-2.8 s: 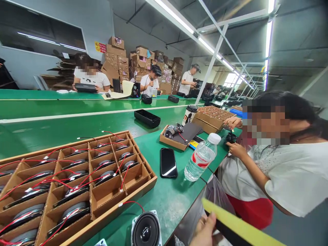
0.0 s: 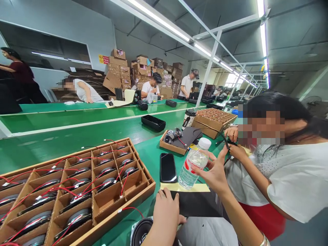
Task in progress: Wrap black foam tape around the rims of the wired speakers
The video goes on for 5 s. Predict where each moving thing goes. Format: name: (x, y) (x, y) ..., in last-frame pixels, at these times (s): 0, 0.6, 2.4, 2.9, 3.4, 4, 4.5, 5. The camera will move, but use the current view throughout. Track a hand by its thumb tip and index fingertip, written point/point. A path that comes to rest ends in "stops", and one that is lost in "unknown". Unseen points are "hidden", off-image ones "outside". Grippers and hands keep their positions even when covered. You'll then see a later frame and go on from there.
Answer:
black foam tape sheet with yellow backing: (194, 202) (194, 207) (188, 206) (190, 206) (191, 207) (189, 209) (189, 209) (191, 207)
clear water bottle with red label: (194, 165) (192, 166) (169, 172) stops
black smartphone: (168, 167) (168, 167) hidden hidden (186, 186) (200, 184) stops
thin black foam tape strip: (225, 142) (226, 144) hidden hidden hidden hidden (270, 182) (230, 155)
left hand: (185, 221)/(178, 193) (188, 233)/(180, 201) (180, 221)/(178, 203) (180, 219)/(178, 203) (179, 219)/(181, 202) (168, 212)/(166, 203) (160, 198)/(154, 176) unknown

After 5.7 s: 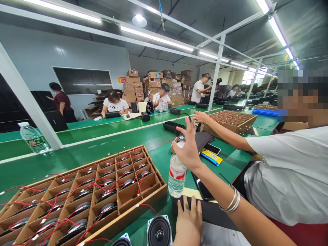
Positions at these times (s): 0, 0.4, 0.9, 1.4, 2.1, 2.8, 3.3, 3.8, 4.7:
black foam tape sheet with yellow backing: (206, 209) (200, 202) (198, 199) (201, 201) (193, 198) (198, 195) (197, 197) stops
clear water bottle with red label: (177, 171) (175, 156) (175, 158) (176, 159) (177, 158) (177, 158) (177, 158) (180, 160) (181, 159)
thin black foam tape strip: (182, 117) (177, 108) (176, 112) (179, 113) (209, 162) (224, 150) (249, 149) (298, 192) hidden
left hand: (199, 214)/(200, 201) (184, 200)/(187, 188) (185, 200)/(186, 187) (199, 215)/(190, 189) (203, 216)/(197, 194) (202, 205)/(195, 193) (180, 159)/(163, 137) (186, 163)/(180, 152) (182, 174)/(171, 150)
right hand: (175, 140)/(189, 117) (176, 130)/(186, 109) (175, 131)/(182, 110) (173, 134)/(184, 114) (202, 186)/(208, 163) (214, 169)/(230, 154) (249, 164)/(267, 155) (280, 188)/(288, 188) unknown

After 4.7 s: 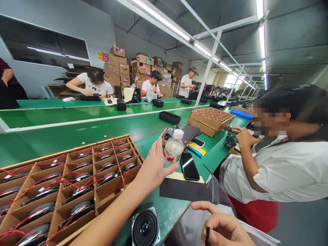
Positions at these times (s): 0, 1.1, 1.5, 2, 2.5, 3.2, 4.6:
wired round speaker: (145, 228) (144, 236) (145, 235) (146, 234) (146, 234) (149, 233) (153, 238)
thin black foam tape strip: hidden (149, 214) (148, 214) (148, 214) (146, 214) (174, 209) (192, 240)
left hand: (174, 167)/(163, 142) outside/(145, 219) outside/(145, 219) outside/(145, 219) outside/(145, 220) outside/(148, 215) outside/(160, 216)

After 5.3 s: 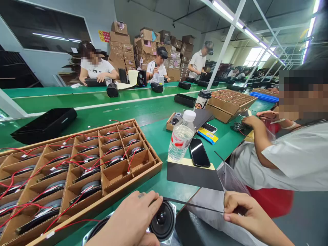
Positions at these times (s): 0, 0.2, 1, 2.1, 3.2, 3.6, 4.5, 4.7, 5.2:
wired round speaker: (161, 219) (161, 220) (161, 214) (158, 215) (161, 218) (162, 218) (158, 214) stops
thin black foam tape strip: (194, 206) (196, 217) (194, 227) (177, 196) (182, 213) (178, 224) (171, 196) (170, 196) (168, 191)
left hand: outside/(161, 200) outside/(165, 198) (156, 233)/(175, 200) (151, 245)/(159, 199) (160, 243)/(167, 197) (162, 239)/(172, 201) (145, 240)/(162, 190) (147, 241)/(163, 199) (156, 241)/(161, 197)
right hand: (221, 213)/(232, 219) (223, 235)/(233, 241) outside (196, 201)/(201, 202) (190, 233)/(198, 237) (181, 241)/outside (183, 193)/(179, 191) (178, 195)/(175, 197) (174, 187)/(174, 195)

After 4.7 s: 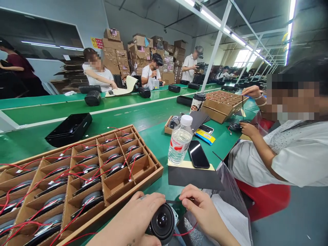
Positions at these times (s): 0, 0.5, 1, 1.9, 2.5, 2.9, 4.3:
wired round speaker: (162, 220) (163, 221) (163, 224) hidden hidden (165, 226) (114, 124)
thin black foam tape strip: (173, 201) (171, 196) (173, 204) (177, 215) (177, 220) (176, 220) hidden
left hand: outside/(167, 204) outside/(165, 202) (160, 239)/(165, 203) unknown
right hand: (181, 199)/(178, 202) (177, 192)/(177, 199) (183, 203)/(181, 210) (183, 215)/(178, 219) (183, 221)/(178, 223) (187, 232)/(177, 222) (173, 177)/(167, 164)

